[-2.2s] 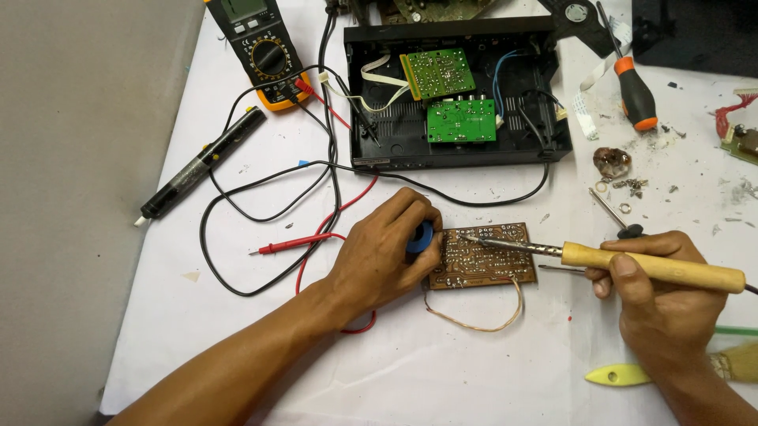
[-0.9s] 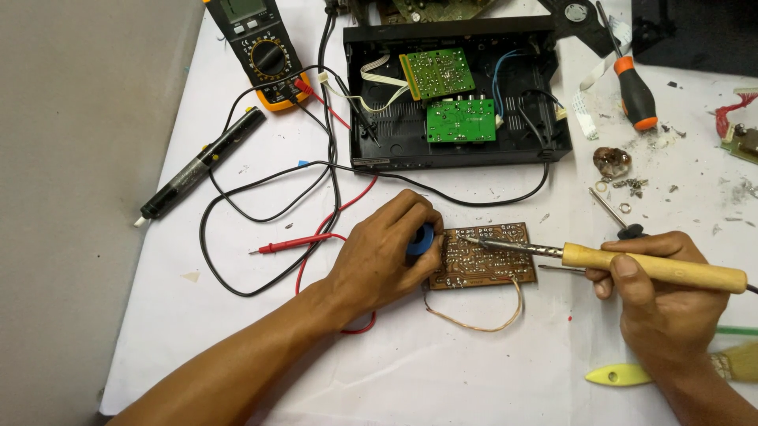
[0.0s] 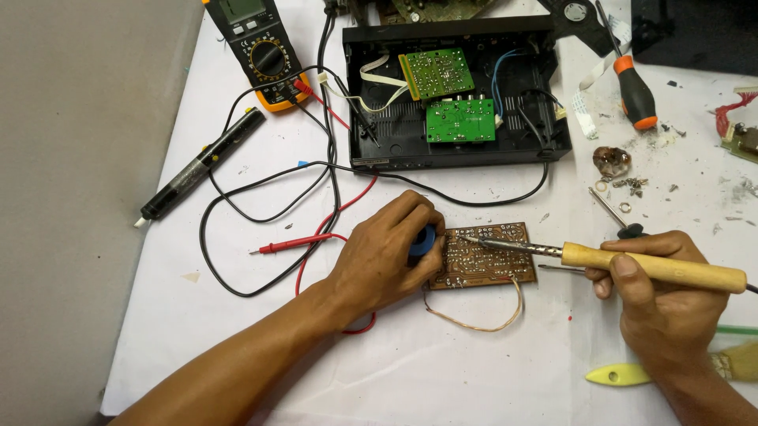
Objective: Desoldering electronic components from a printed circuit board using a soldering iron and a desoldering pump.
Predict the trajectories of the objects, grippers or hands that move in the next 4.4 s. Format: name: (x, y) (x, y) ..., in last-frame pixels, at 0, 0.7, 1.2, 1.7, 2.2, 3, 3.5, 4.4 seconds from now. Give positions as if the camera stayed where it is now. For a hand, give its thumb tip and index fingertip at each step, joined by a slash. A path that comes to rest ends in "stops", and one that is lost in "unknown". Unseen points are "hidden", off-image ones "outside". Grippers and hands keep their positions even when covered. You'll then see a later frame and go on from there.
blue solder wire spool: (422, 240) (422, 240) (422, 240) (423, 241) (422, 239) (424, 241) (425, 241) (401, 249)
left hand: (440, 239)/(437, 229) (438, 239)/(437, 229) (440, 239)/(437, 230) (440, 240)/(436, 230) (439, 238)/(437, 229) (438, 241)/(439, 231) (438, 241)/(439, 232) (440, 247)/(423, 243)

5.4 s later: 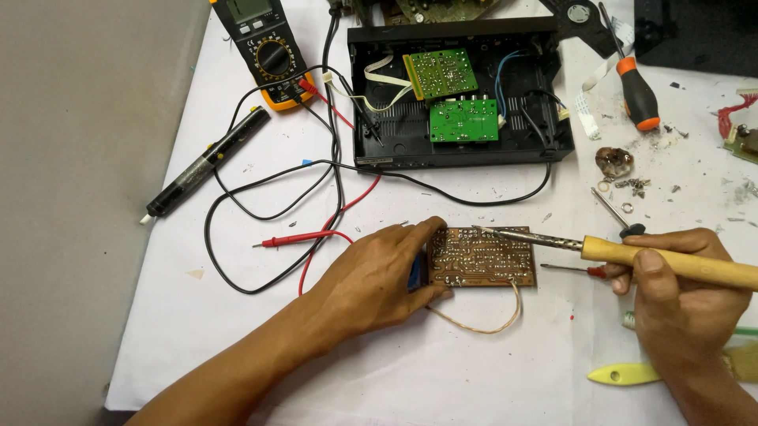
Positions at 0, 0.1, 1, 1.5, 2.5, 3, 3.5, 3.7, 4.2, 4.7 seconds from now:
wooden-handled soldering iron: (622, 254) (621, 255) (620, 258) (587, 274) (696, 250) (701, 243) (687, 244) (687, 246) (657, 260) (639, 261)
blue solder wire spool: (415, 272) (412, 271) (464, 300) (482, 319) (336, 201) (367, 229) (377, 230) (374, 225) (384, 237) (391, 236)
left hand: (445, 294)/(441, 228) (442, 292)/(441, 227) (474, 321)/(470, 278) (496, 339)/(507, 298) (369, 211)/(373, 200) (393, 232)/(389, 224) (398, 226)/(401, 220) (395, 223)/(399, 214) (415, 237)/(417, 229) (424, 245)/(416, 229)
right hand: (644, 244)/(641, 248) (644, 246)/(640, 247) (548, 345)/(598, 300) (530, 343)/(574, 324) (689, 297)/(646, 267) outside/(717, 251) (731, 308)/(699, 255) (731, 311)/(699, 255) (715, 322)/(669, 254) (683, 299)/(648, 258)

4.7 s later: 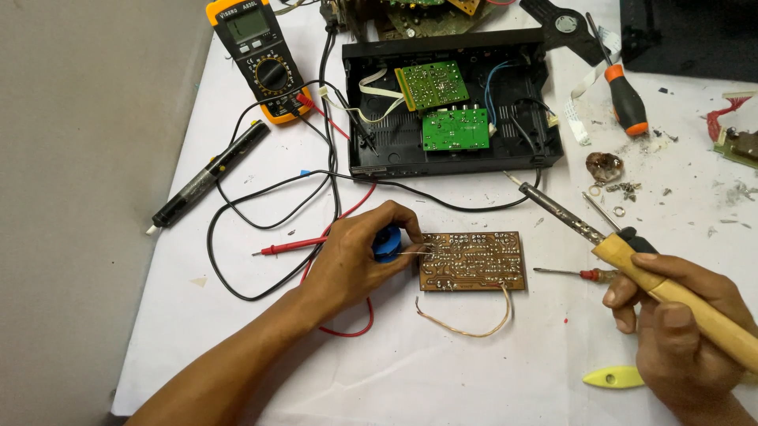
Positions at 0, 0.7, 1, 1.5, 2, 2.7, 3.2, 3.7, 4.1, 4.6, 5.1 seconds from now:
wooden-handled soldering iron: (630, 263) (642, 261) (663, 260) (648, 261) (621, 263) (614, 272) (604, 258) (609, 254) (601, 259) (602, 266) (611, 268)
blue solder wire spool: (386, 241) (374, 235) (361, 228) (382, 241) (389, 243) (388, 236) (394, 239) (386, 239) (391, 243) stops
left hand: (419, 250)/(411, 235) (396, 241)/(396, 221) (379, 233)/(381, 217) (402, 241)/(406, 236) (415, 249)/(411, 236) (414, 241)/(416, 231) (421, 246)/(424, 232) (416, 243)/(417, 229) (421, 249)/(420, 233) (422, 250)/(422, 235) (422, 254)/(423, 238)
right hand: (672, 299)/(640, 260) (697, 288)/(669, 260) (735, 272)/(699, 260) (720, 295)/(675, 259) (673, 281)/(633, 256) (663, 283)/(638, 259) (642, 251)/(621, 249) (643, 249)/(633, 252) (633, 257)/(619, 254) (633, 269)/(619, 260) (643, 262)/(632, 259)

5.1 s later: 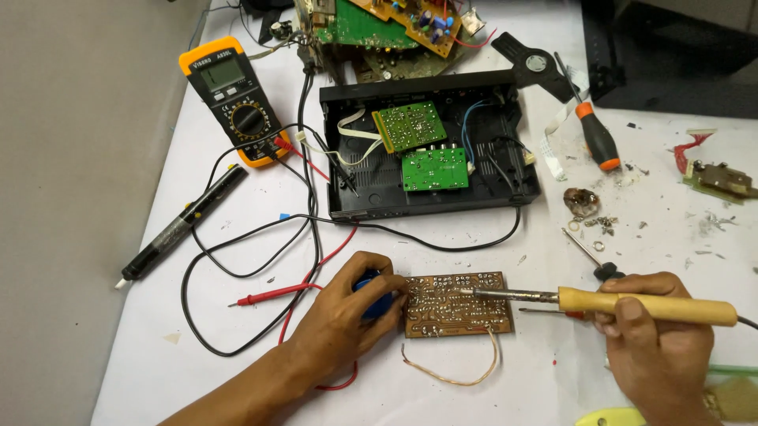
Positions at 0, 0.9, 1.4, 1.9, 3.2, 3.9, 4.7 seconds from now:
wooden-handled soldering iron: (595, 303) (584, 288) (604, 273) (601, 246) (588, 264) stops
blue solder wire spool: (374, 295) (378, 301) (391, 287) (405, 272) (403, 257) stops
brown circuit board with attached wire: (457, 304) (460, 304) (471, 269) (477, 267) stops
left hand: (405, 300)/(406, 284) (408, 309)/(411, 295) (427, 298)/(438, 300) (433, 265)/(432, 258) (429, 247)/(424, 244) stops
right hand: (625, 297)/(615, 293) (613, 284)/(599, 282) (641, 269)/(624, 268) (635, 245)/(629, 248) (611, 262)/(611, 261) (603, 263)/(603, 262) (603, 264)/(604, 263)

